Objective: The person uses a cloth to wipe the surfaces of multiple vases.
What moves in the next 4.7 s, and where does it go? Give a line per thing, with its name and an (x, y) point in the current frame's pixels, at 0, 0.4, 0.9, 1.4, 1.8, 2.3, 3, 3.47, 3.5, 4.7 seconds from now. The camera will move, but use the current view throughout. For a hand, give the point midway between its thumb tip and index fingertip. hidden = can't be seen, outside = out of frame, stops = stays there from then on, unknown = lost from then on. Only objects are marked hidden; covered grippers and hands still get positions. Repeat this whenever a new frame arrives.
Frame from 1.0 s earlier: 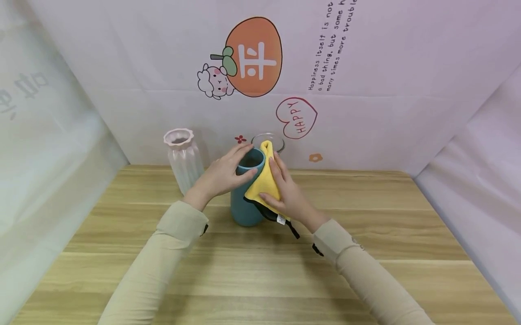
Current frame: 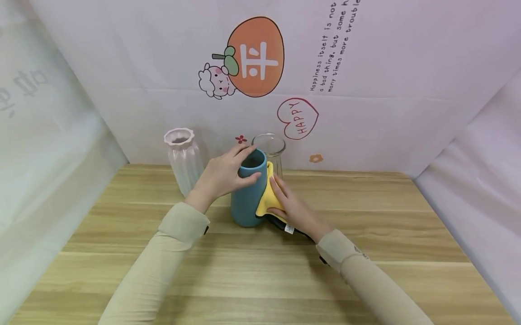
yellow cleaning cloth: (269, 200) (273, 206) (273, 203) (273, 177) (267, 182) (274, 205) (274, 179) (269, 185) (270, 187) (268, 177)
right hand: (274, 194) (277, 206) (279, 201) (278, 174) (273, 178) (276, 206) (281, 177) (275, 183) (276, 184) (275, 173)

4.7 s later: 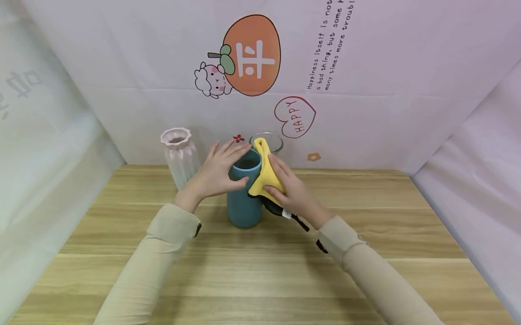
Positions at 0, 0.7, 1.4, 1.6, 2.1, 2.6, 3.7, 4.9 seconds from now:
yellow cleaning cloth: (265, 176) (271, 205) (269, 172) (266, 175) (274, 205) (273, 191) (267, 178) (272, 183)
right hand: (272, 172) (274, 206) (275, 169) (272, 170) (277, 206) (278, 187) (272, 175) (277, 174)

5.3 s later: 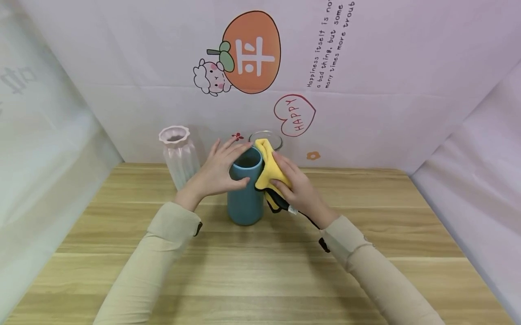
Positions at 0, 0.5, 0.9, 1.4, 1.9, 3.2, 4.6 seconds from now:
yellow cleaning cloth: (269, 173) (266, 194) (271, 201) (269, 183) (264, 175) (269, 172) (271, 182)
right hand: (276, 168) (271, 190) (274, 201) (274, 176) (268, 169) (273, 170) (277, 172)

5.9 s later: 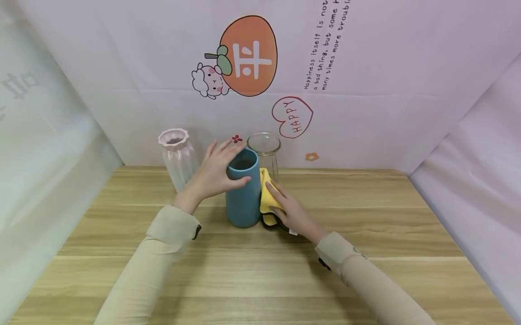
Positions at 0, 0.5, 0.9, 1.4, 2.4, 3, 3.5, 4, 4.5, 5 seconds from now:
yellow cleaning cloth: (269, 199) (262, 176) (262, 188) (267, 197) (262, 187) (267, 191) (262, 172) (264, 193) (266, 193) (262, 173)
right hand: (273, 195) (265, 169) (266, 185) (271, 195) (267, 186) (271, 189) (267, 170) (266, 193) (270, 194) (265, 176)

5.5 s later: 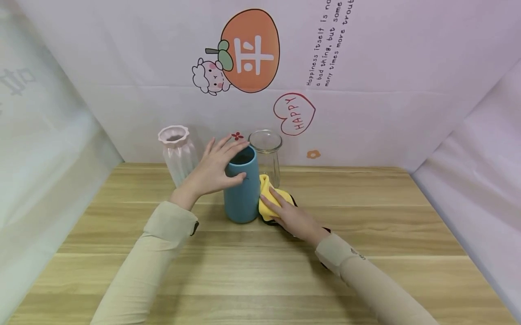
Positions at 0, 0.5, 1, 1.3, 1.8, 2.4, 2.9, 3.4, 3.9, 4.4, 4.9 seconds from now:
yellow cleaning cloth: (271, 201) (266, 189) (258, 168) (262, 184) (265, 193) (257, 172) (263, 193) (264, 193) (258, 169) (263, 195) (264, 192)
right hand: (270, 206) (271, 190) (263, 170) (266, 186) (269, 193) (262, 173) (265, 196) (270, 194) (262, 171) (265, 195) (267, 192)

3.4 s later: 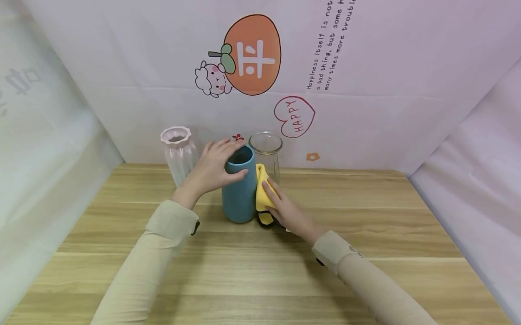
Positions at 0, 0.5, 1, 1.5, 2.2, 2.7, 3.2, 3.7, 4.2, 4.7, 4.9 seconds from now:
yellow cleaning cloth: (264, 194) (259, 170) (263, 196) (264, 193) (260, 176) (268, 200) (262, 176) (258, 181) (266, 197) (261, 170) (257, 174)
right hand: (270, 195) (263, 172) (265, 196) (268, 193) (263, 176) (268, 202) (267, 176) (262, 179) (267, 198) (265, 171) (261, 170)

